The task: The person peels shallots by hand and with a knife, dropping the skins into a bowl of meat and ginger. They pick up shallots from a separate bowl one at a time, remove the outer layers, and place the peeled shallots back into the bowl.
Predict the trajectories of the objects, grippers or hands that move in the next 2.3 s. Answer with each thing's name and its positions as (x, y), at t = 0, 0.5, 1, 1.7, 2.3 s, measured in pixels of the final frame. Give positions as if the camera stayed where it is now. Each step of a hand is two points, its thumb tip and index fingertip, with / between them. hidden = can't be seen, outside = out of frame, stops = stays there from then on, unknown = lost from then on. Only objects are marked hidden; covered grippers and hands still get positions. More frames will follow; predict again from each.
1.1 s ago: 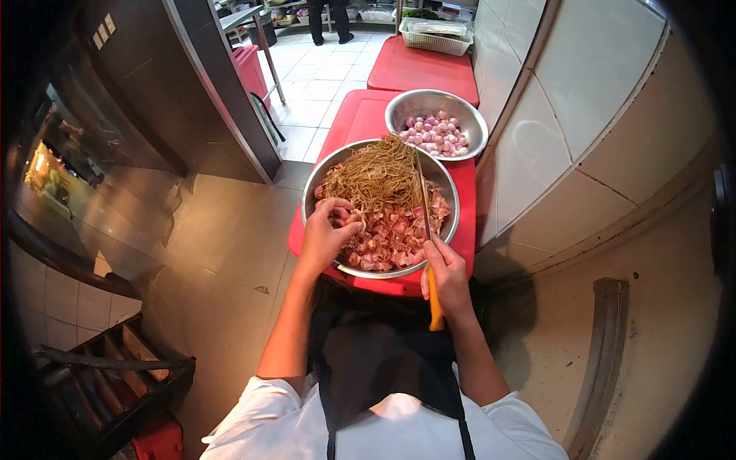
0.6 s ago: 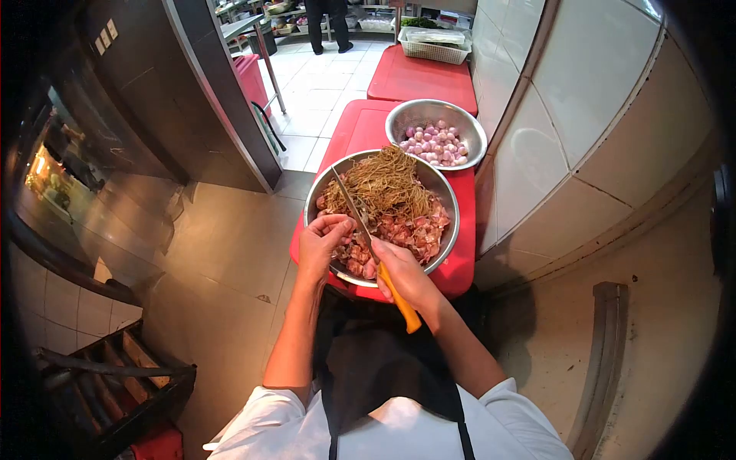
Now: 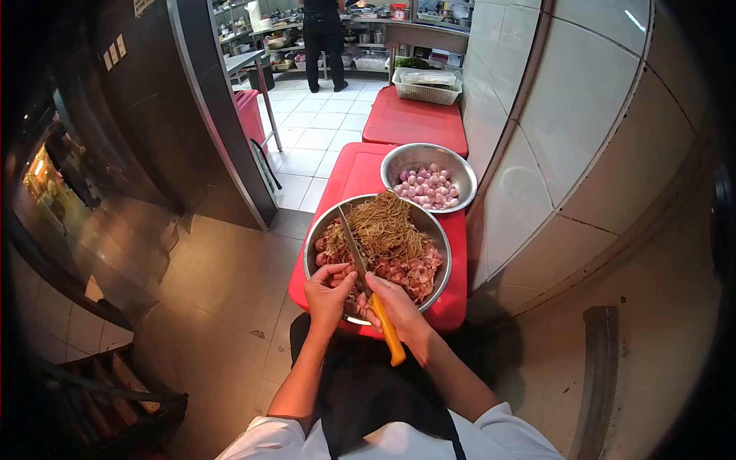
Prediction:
knife with yellow handle: (368, 287) (386, 287) (365, 266) (346, 244) (369, 246)
right hand: (372, 275)/(358, 283) (378, 260)/(366, 271) (342, 273)/(338, 279) (343, 283)/(342, 278) (388, 265)/(382, 258)

